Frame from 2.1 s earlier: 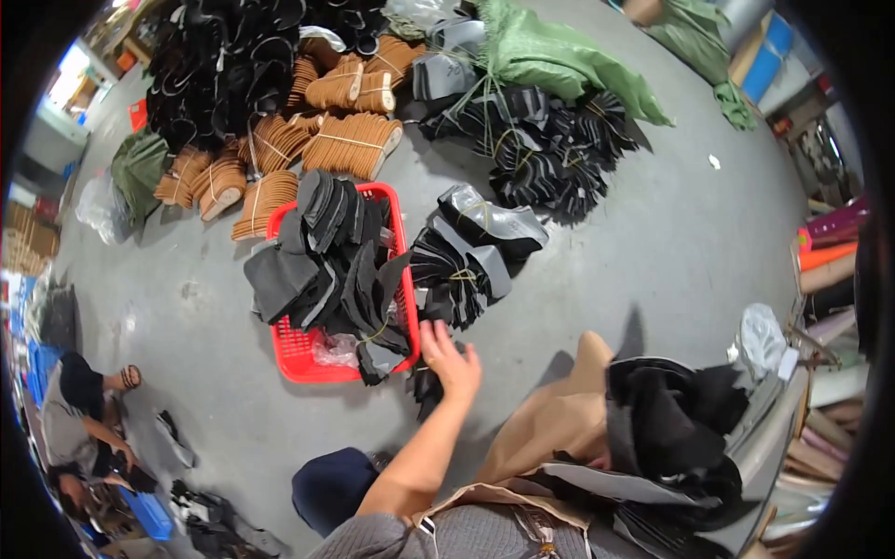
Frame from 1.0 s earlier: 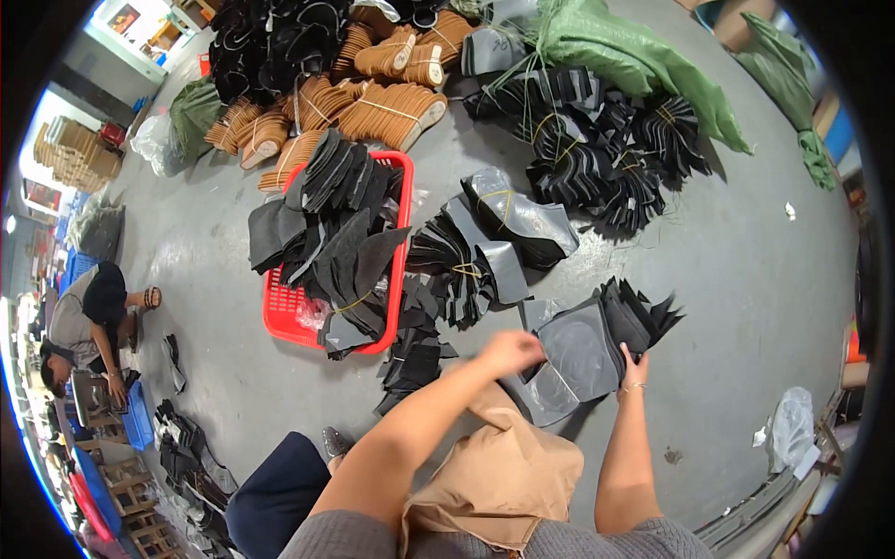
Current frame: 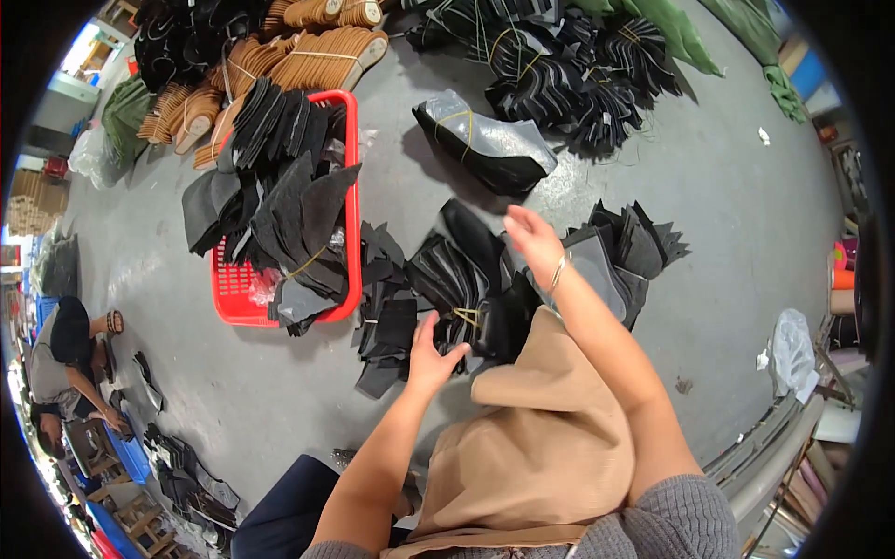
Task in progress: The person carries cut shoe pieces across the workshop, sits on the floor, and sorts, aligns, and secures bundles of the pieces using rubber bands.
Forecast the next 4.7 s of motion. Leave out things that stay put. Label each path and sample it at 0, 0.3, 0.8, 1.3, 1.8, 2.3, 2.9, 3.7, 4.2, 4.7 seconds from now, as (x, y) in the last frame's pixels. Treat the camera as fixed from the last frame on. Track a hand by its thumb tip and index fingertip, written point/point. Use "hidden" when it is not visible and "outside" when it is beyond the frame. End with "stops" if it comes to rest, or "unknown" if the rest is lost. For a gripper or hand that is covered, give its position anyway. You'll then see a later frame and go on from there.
fanned grey and black bundle with yellow band: (468, 286) (473, 295) (464, 277) (465, 268) (461, 270) (459, 267) (447, 267) stops
stack of rounded grey and black shoe pieces: hidden (504, 295) (499, 271) (494, 256) (504, 257) (509, 256) (511, 246) (532, 296) (535, 250) (535, 250)
left hand: (463, 348)/(432, 313) (511, 457)/(526, 423) (444, 330)/(446, 309) (479, 295)/(470, 272) (495, 304)/(489, 283) (505, 294)/(498, 287) (499, 263)/(495, 252) (478, 328)/(475, 308) (484, 300)/(476, 285) (489, 306)/(483, 292)
right hand: (507, 221)/(511, 209) (535, 453)/(521, 430) (492, 336)/(524, 288) (501, 255)/(525, 227) (520, 257)/(513, 256) (529, 262)/(512, 256) unknown

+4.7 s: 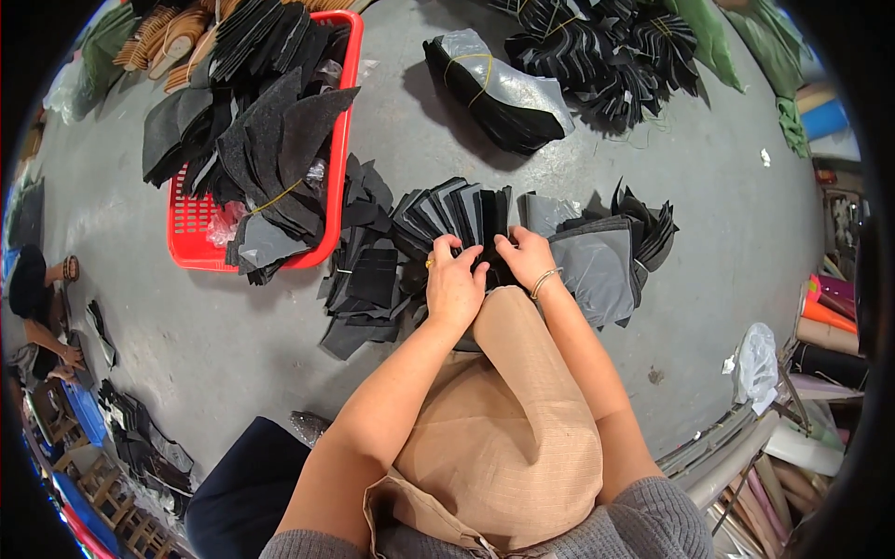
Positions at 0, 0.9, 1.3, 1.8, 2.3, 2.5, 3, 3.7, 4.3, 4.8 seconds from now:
fanned grey and black bundle with yellow band: (447, 224) (434, 223) (433, 220) (437, 220) (431, 219) (428, 220) (428, 220) (425, 221) (441, 226) (460, 223)
stack of curved grey shoe pieces: (496, 217) (518, 212) (528, 215) (552, 212) (538, 218) (518, 222) (516, 220) (511, 203) (481, 206) (481, 206)
left hand: (482, 267)/(478, 250) (484, 289)/(477, 270) (478, 289)/(473, 267) (474, 281)/(473, 262) (476, 279)/(473, 267) (472, 269)/(476, 263) (474, 268)/(477, 261) (476, 274)/(477, 251) (478, 255)/(460, 244) (463, 258)/(445, 266)
right hand: (497, 239)/(508, 235) (509, 228)/(515, 228) (529, 217)/(534, 209) (563, 212)/(566, 201) (555, 229)/(556, 206) (536, 232)/(532, 209) (539, 225)/(532, 204) (516, 193)/(523, 188) (481, 288)/(479, 255) (530, 248)/(523, 228)

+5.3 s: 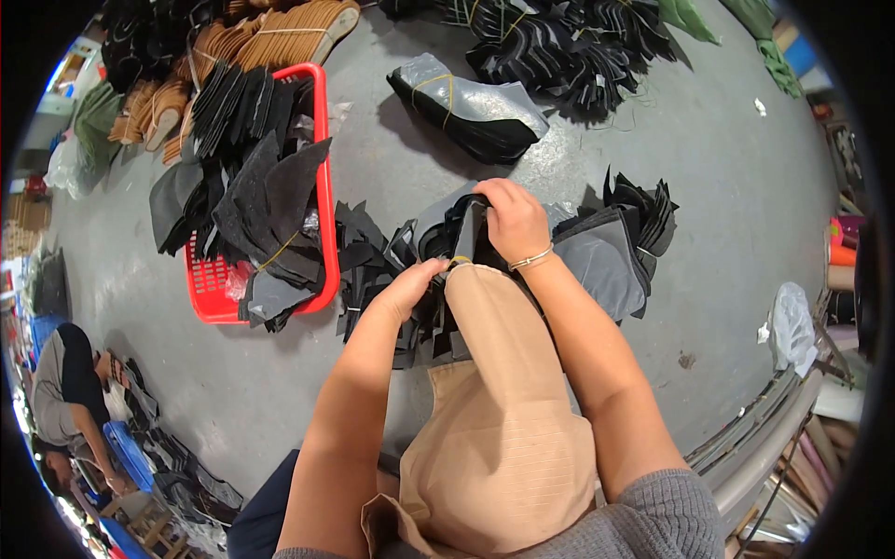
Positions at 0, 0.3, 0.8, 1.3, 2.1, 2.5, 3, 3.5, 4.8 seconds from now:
fanned grey and black bundle with yellow band: (434, 252) (444, 236) (460, 249) (465, 253) (467, 250) (466, 270) (447, 269) (451, 278) (440, 272)
stack of long glossy grey shoe pieces: (473, 224) (555, 178) (561, 199) stops
left hand: (444, 262)/(453, 269) (460, 294)/(456, 266) (466, 263)/(455, 258) (466, 297)/(468, 290) (469, 306)/(475, 295) (458, 276)/(455, 271) (455, 316)/(460, 304) (451, 311)/(434, 308) (445, 320)/(423, 310)
right hand: (497, 206)/(482, 190) (581, 159)/(583, 145) (453, 318)/(469, 283) (494, 296)/(500, 286) (482, 326)/(484, 314) (465, 338)/(470, 341) (471, 339)/(474, 331) (476, 316)/(480, 313) (468, 294)/(473, 293)

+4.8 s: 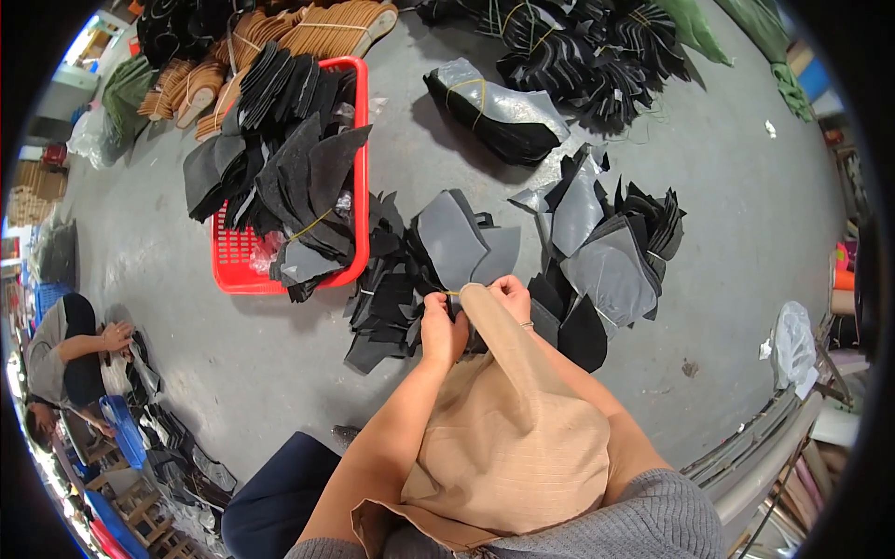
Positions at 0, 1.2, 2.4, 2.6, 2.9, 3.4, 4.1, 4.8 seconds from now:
fanned grey and black bundle with yellow band: (459, 266) (476, 254) (450, 249) (448, 246) (451, 257) (422, 181) stops
stack of long glossy grey shoe pieces: (573, 204) (573, 204) (573, 204) (573, 204) (573, 204) (571, 199) (558, 205) (507, 223)
left hand: (460, 311)/(441, 300) (478, 316)/(473, 307) (478, 255)/(441, 238) (475, 269)/(404, 252) (467, 280)/(415, 252) (428, 176)/(384, 184) (531, 230)/(521, 192) (521, 290)/(518, 277)
right hand: (484, 289)/(488, 288) (492, 269)/(505, 249) (493, 239)/(494, 249) (481, 245)/(487, 248) (470, 269)/(479, 270) (570, 191)/(594, 187) (580, 222)/(551, 190) (542, 223)/(503, 228)

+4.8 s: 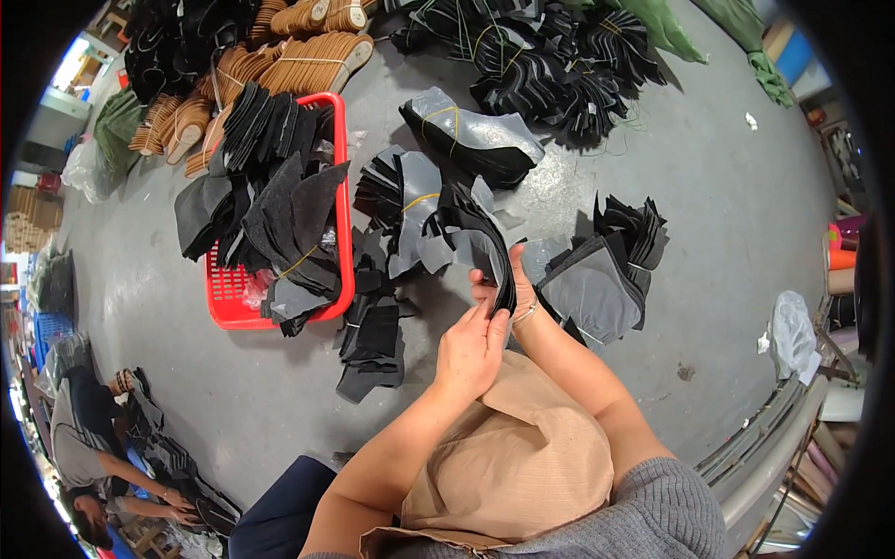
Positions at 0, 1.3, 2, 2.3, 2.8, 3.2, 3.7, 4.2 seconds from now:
bundle of small black shoe pieces: (372, 328) (378, 327) (431, 320) (438, 346) (450, 350) (450, 338) (422, 319) (431, 324)
stack of long glossy grey shoe pieces: (485, 249) (452, 285) (509, 256) (439, 304) (432, 300) (425, 291) (526, 290) (434, 313)
left hand: (502, 314)/(499, 301) (361, 332)/(348, 321) (444, 341)/(446, 333) (434, 346)/(430, 335) (428, 347)/(427, 343) (432, 348)/(438, 344) (420, 326)/(422, 317) (432, 328)/(432, 309)
right hand: (522, 245)/(484, 253) (472, 301)/(453, 297) (522, 269)/(506, 252) (444, 308)/(434, 298) (444, 305)/(435, 289) (429, 300)/(423, 292) (539, 284)/(517, 265) (442, 317)/(424, 308)

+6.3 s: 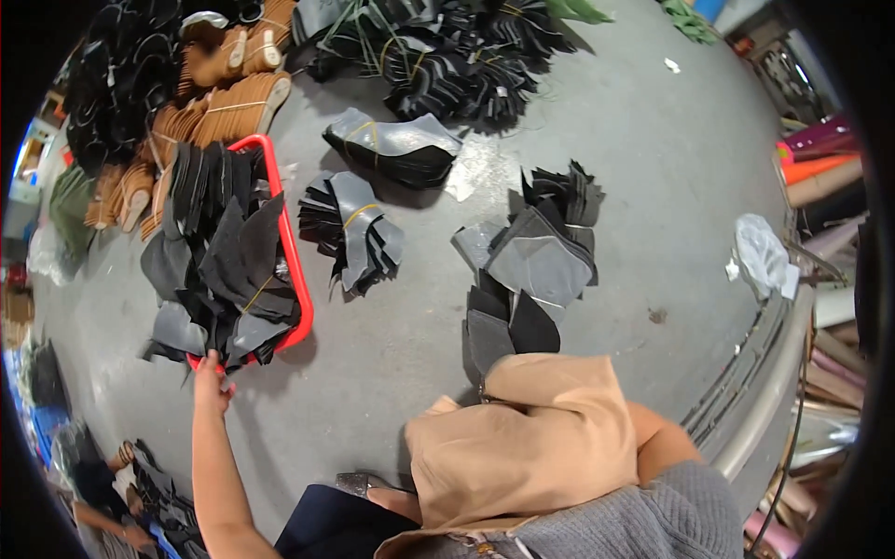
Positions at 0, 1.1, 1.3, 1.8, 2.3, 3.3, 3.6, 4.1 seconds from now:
bundle of wide grey shoe pieces: (540, 263) (540, 263) (548, 258) (449, 325) (439, 230) hidden hidden hidden
bundle of pointed black shoe pieces: (566, 203) (566, 203) (566, 203) (566, 203) (511, 215) hidden hidden hidden
left hand: (211, 350)/(209, 358) (381, 420)/(382, 405) (451, 325)/(453, 311) (432, 327)/(435, 322) (493, 264)/(434, 249) unknown
right hand: (603, 388)/(563, 388) (583, 266)/(587, 250) (563, 263)/(578, 242) (570, 261)/(582, 252) (518, 255)/(542, 216) unknown

